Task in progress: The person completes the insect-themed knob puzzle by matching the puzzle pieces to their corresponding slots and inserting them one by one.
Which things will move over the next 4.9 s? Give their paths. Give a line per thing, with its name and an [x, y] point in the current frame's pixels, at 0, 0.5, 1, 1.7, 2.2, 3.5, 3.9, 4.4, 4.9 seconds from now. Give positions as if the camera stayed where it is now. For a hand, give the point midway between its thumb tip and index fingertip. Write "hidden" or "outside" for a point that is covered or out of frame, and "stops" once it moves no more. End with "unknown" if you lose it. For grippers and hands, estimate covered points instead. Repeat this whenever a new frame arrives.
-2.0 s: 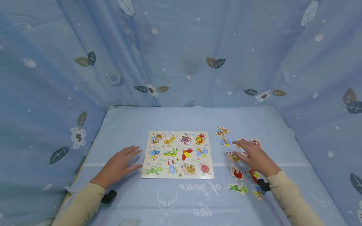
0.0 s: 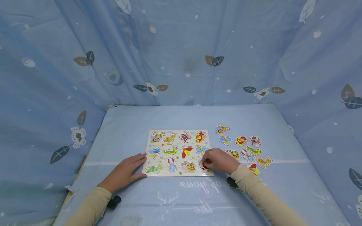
blue-winged dragonfly puzzle piece: [225, 140] [225, 140] [225, 140] [225, 140] [224, 139] [207, 147] [200, 150] stops
right hand: [203, 165] [201, 166] [200, 167] [202, 164] [221, 143] [208, 146] [201, 151] stops

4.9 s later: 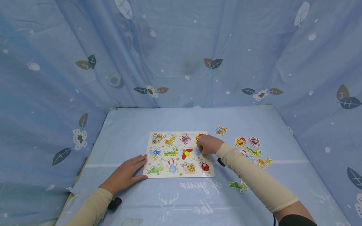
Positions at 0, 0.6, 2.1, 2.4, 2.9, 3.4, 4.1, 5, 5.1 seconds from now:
striped bee puzzle piece: [222, 131] [222, 131] hidden [220, 131] [217, 131] [182, 132] [154, 141] stops

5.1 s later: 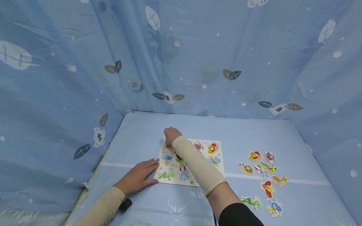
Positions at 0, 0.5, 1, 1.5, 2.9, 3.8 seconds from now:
red and yellow bug puzzle piece: [255, 156] [255, 156] [255, 156] [255, 156] hidden [225, 147]

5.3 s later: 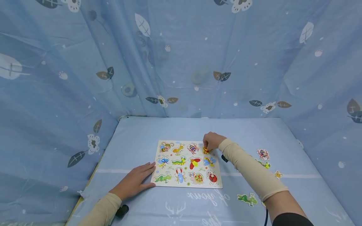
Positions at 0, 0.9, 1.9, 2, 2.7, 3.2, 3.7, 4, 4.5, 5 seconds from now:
striped spider puzzle piece: [263, 154] hidden hidden [263, 153] [246, 147] [212, 144] [194, 148] stops
right hand: [205, 149] [235, 146] unknown

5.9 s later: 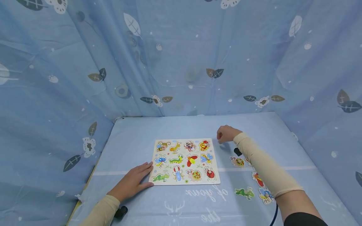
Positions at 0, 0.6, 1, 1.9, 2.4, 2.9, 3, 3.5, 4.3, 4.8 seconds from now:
green caterpillar puzzle piece: [258, 159] [258, 159] [258, 158] [258, 158] [238, 148] [202, 149] [195, 150] [176, 159] stops
right hand: [218, 143] [253, 152] [253, 155] [255, 155] [236, 148] [201, 148] [195, 150] [175, 157] [173, 161] [173, 162]

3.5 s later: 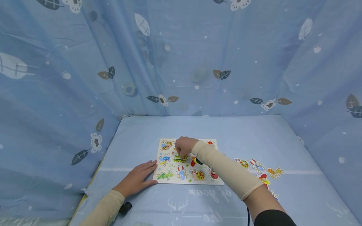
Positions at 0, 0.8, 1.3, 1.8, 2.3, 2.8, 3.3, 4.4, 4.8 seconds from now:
blue stag beetle puzzle piece: [257, 166] [257, 166] [257, 166] [257, 166] [257, 166] [257, 166] [257, 164] [208, 163] [185, 170]
right hand: [179, 157] [177, 160] [178, 161] [187, 154] [223, 154] [248, 162] [255, 165] [205, 161] [185, 169]

